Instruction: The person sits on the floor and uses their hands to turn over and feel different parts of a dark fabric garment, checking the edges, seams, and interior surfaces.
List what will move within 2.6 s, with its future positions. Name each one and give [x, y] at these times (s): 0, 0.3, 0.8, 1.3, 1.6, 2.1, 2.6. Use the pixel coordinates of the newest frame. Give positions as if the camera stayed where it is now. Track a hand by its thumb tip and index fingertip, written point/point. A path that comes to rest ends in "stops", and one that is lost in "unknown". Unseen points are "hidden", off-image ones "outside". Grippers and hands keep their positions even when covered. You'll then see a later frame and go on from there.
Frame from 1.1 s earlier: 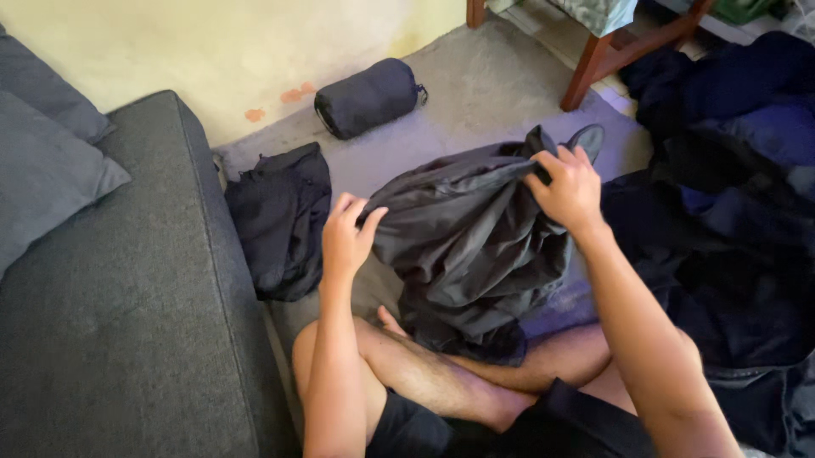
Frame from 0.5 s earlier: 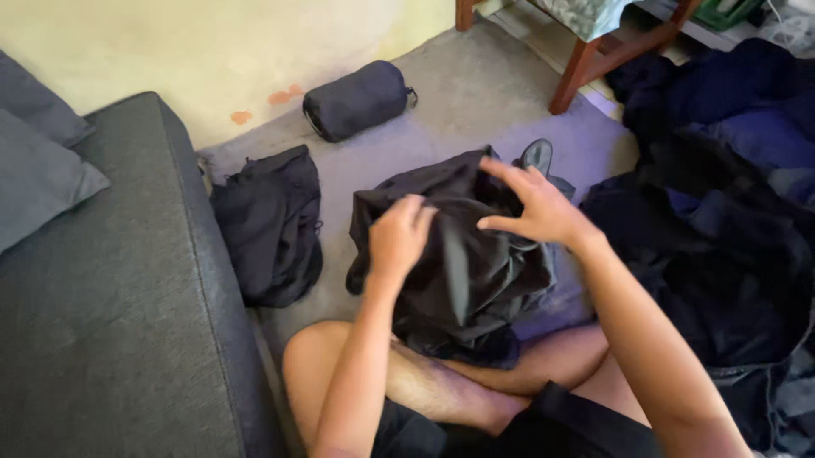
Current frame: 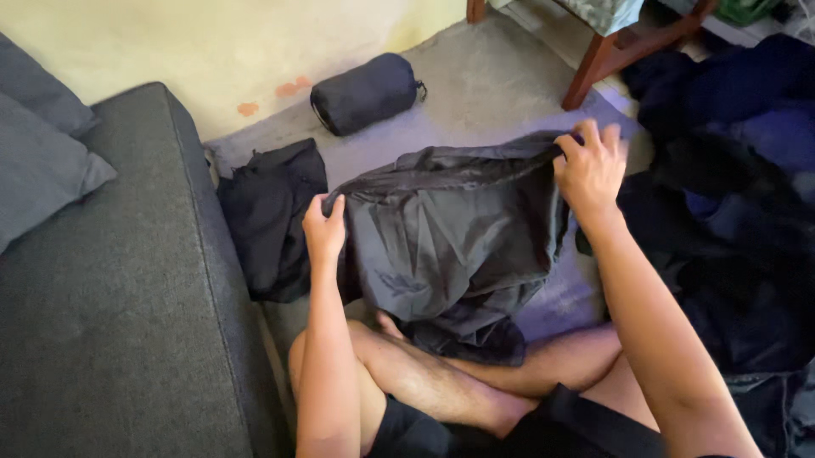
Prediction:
dark gray fabric garment: [456, 235] [454, 239] [438, 253] [440, 249] [446, 250] [446, 250] [439, 253]
left hand: [338, 194]/[333, 195] [345, 202]/[338, 201] [484, 242]/[457, 166] [491, 248]/[490, 196] [478, 220]/[469, 208] [426, 210]/[432, 198] [384, 245]/[384, 225]
right hand: [564, 156]/[560, 144] [560, 159]/[564, 146] [482, 210]/[479, 194] [507, 231]/[501, 213] [495, 231]/[505, 204] [486, 241]/[503, 206] [480, 196]/[483, 190]

